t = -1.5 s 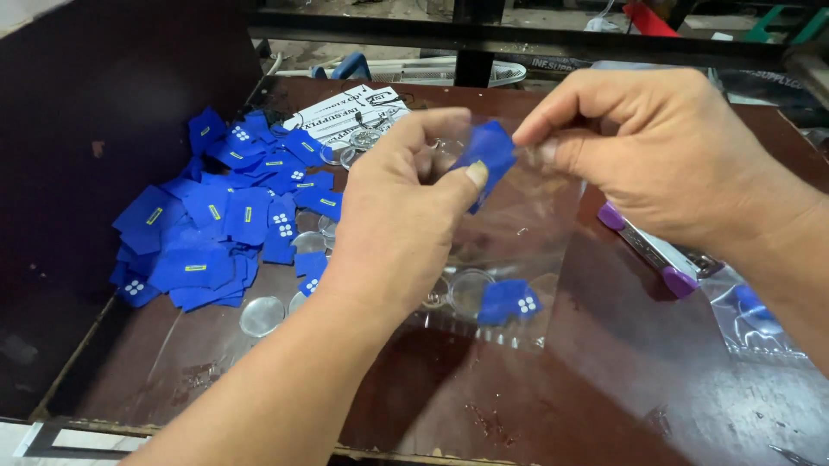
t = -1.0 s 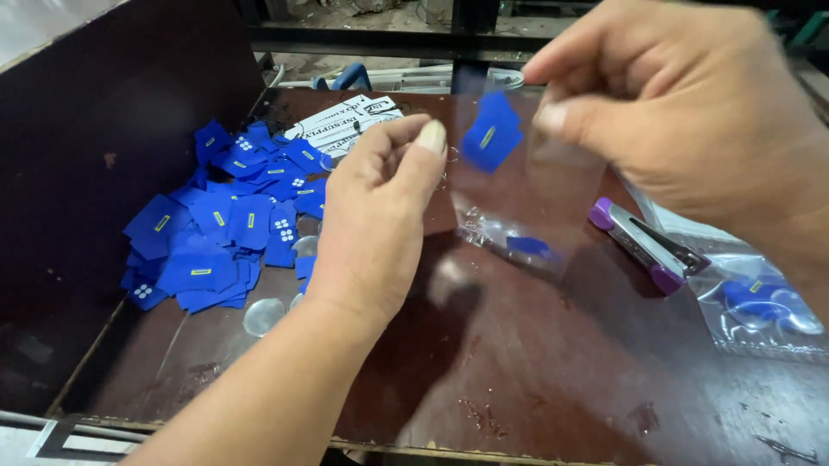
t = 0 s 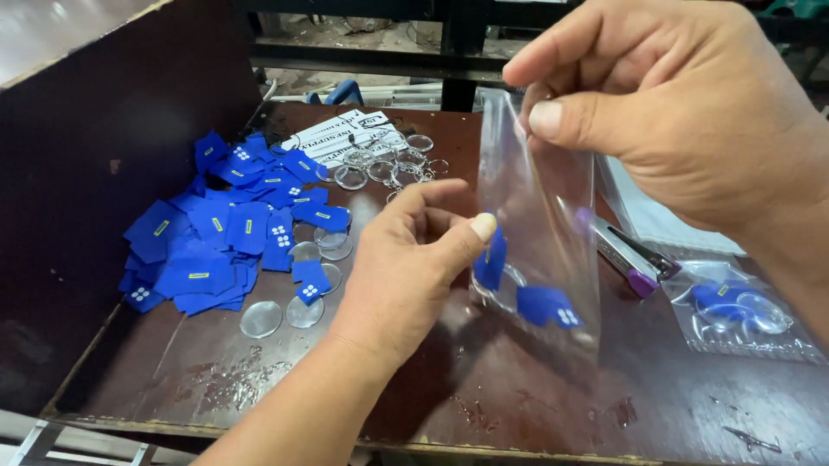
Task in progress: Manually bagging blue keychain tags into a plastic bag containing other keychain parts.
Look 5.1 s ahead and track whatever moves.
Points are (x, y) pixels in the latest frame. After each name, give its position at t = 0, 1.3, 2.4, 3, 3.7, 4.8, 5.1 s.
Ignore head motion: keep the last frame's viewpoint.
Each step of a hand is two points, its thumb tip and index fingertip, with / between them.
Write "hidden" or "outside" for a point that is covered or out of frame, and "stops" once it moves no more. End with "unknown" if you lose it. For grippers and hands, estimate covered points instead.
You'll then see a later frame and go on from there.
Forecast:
clear plastic bag with keychain parts: (541, 227) (487, 239) (503, 285) (497, 273) (473, 288) (496, 241) (492, 235)
blue tag with yellow label: (490, 259) (456, 286) (476, 324) (475, 313) (461, 306) (473, 278) (473, 280)
left hand: (488, 219)/(475, 199) (451, 226)/(452, 224) (476, 249)/(480, 265) (461, 253)/(462, 258) (444, 228)/(443, 258) (459, 200)/(459, 208) (463, 210)/(466, 211)
right hand: (524, 120)/(516, 77) (508, 256)/(502, 247) (529, 268)/(519, 254) (535, 249)/(524, 235) (507, 283)/(487, 233) (517, 247)/(508, 217) (521, 249)/(508, 221)

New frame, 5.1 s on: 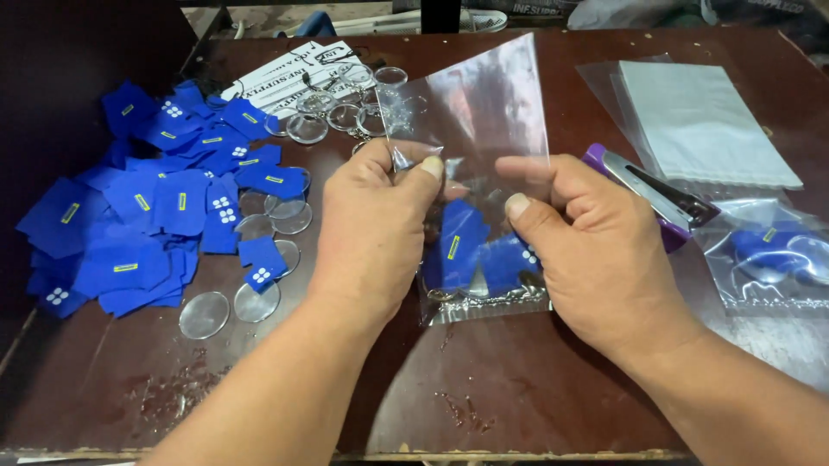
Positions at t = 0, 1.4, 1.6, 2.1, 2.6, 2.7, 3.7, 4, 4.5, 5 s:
clear plastic bag with keychain parts: (477, 188) (477, 269) (479, 276) (483, 280) (485, 285) (486, 285) (483, 232) (484, 254) (490, 236) (484, 243)
blue tag with yellow label: (456, 246) (449, 280) (447, 283) (454, 287) (457, 291) (458, 291) (455, 271) (457, 302) (469, 282) (465, 290)
left hand: (437, 157)/(442, 158) (470, 198)/(470, 212) (474, 207)/(475, 220) (485, 212)/(466, 216) (491, 212)/(471, 222) (490, 210)/(471, 222) (423, 147)/(428, 149) (415, 152)/(417, 165) (394, 152)/(410, 143) (387, 143)/(400, 160)
right hand: (514, 203)/(497, 167) (470, 174)/(475, 183) (463, 180)/(477, 186) (487, 164)/(500, 174) (487, 168)/(507, 164) (487, 171)/(506, 168) (500, 189)/(480, 182) (504, 225)/(481, 219) (528, 196)/(509, 189) (524, 196)/(501, 190)

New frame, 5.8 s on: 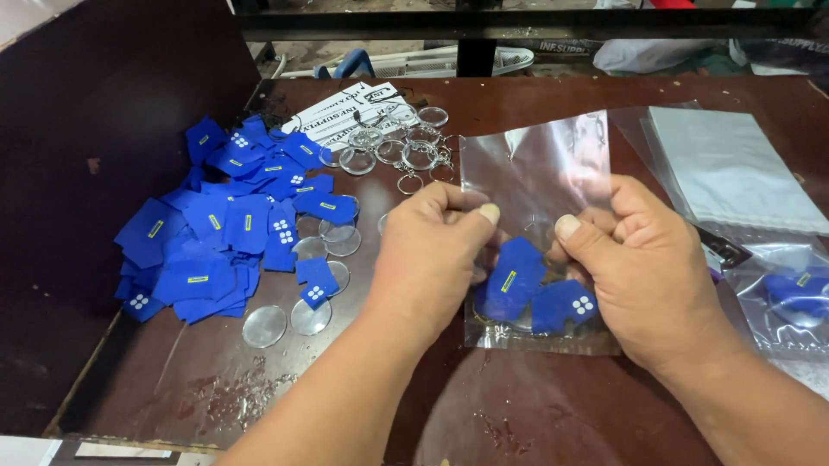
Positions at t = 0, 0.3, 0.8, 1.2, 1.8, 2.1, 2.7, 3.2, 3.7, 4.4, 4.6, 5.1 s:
clear plastic bag with keychain parts: (534, 236) (531, 237) (519, 250) (508, 267) (508, 279) (517, 293) (519, 300) (521, 296) (521, 292) (517, 295) (518, 294) (524, 297)
blue tag with yellow label: (509, 281) (504, 281) (497, 282) (495, 284) (487, 292) (490, 306) (493, 312) stops
left hand: (491, 211)/(492, 216) (480, 222)/(490, 213) (474, 214)/(488, 209) (471, 214)/(486, 212) (483, 213)/(487, 207) (500, 230)/(501, 220) (513, 234)/(509, 240) (501, 231)/(508, 235) (510, 248)/(507, 225) (514, 226)/(500, 238) (497, 237)/(497, 241) (510, 254)/(512, 233)
right hand: (560, 223)/(558, 187) (560, 229)/(556, 177) (552, 236)/(540, 167) (546, 247)/(522, 191) (553, 248)/(524, 193) (530, 178)/(503, 203) (518, 197)/(524, 187) (511, 181)/(525, 189) (514, 185)/(521, 180) (519, 182)/(518, 184) (512, 179)/(511, 184) (505, 189)/(504, 185)

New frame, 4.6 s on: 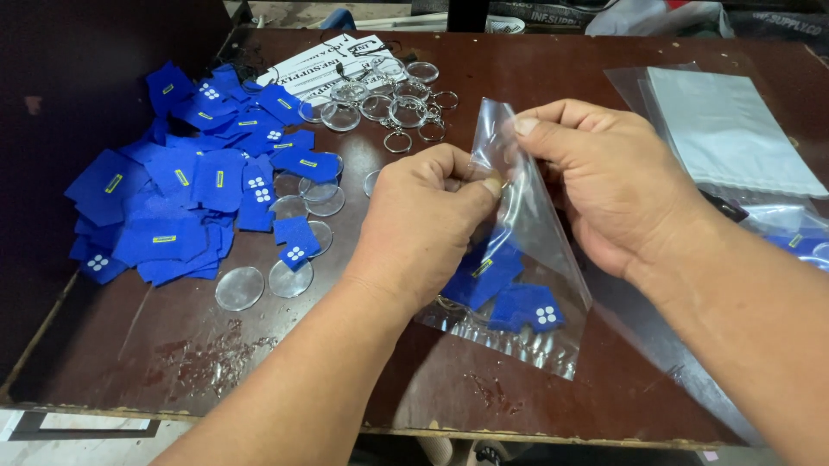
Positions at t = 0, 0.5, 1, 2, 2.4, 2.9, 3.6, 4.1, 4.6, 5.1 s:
clear plastic bag with keychain parts: (512, 252) (518, 256) (523, 250) (523, 239) (512, 246) (519, 254) (521, 254) (521, 242) (525, 244) (538, 259)
blue tag with yellow label: (484, 268) (488, 269) (493, 262) (499, 253) (494, 255) (501, 253) (501, 253) (497, 248) (499, 244) (514, 245)
left hand: (491, 192)/(491, 196) (505, 209)/(507, 188) (498, 192)/(489, 204) (488, 176)/(489, 188) (487, 191)/(503, 167) (488, 195)/(512, 173) (483, 199)/(508, 168) (471, 198)/(507, 165) (473, 199)/(505, 167) (491, 213)/(509, 208)
right hand: (509, 129)/(508, 135) (501, 141)/(501, 136) (503, 137)/(514, 131) (526, 179)/(526, 179) (528, 190)/(523, 178) (536, 187)/(529, 165) (535, 186)/(523, 172) (540, 179)/(545, 169) (540, 195)/(548, 174) (591, 99)/(531, 188)

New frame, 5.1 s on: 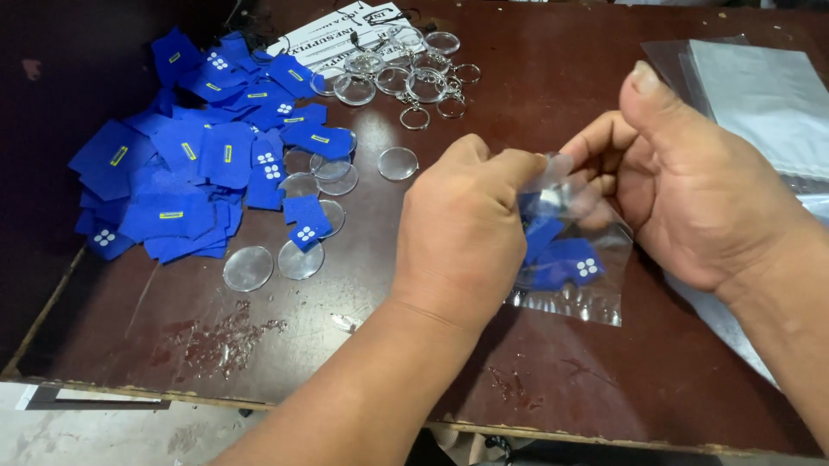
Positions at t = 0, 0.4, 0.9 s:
clear plastic bag with keychain parts: (565, 246) (550, 231) (555, 235)
blue tag with yellow label: (539, 230) (521, 227) (525, 227)
left hand: (516, 196)/(535, 191) (502, 180)/(530, 150) (478, 194)/(530, 151)
right hand: (636, 70)/(560, 169) (553, 175)/(555, 163) (543, 111)/(535, 163)

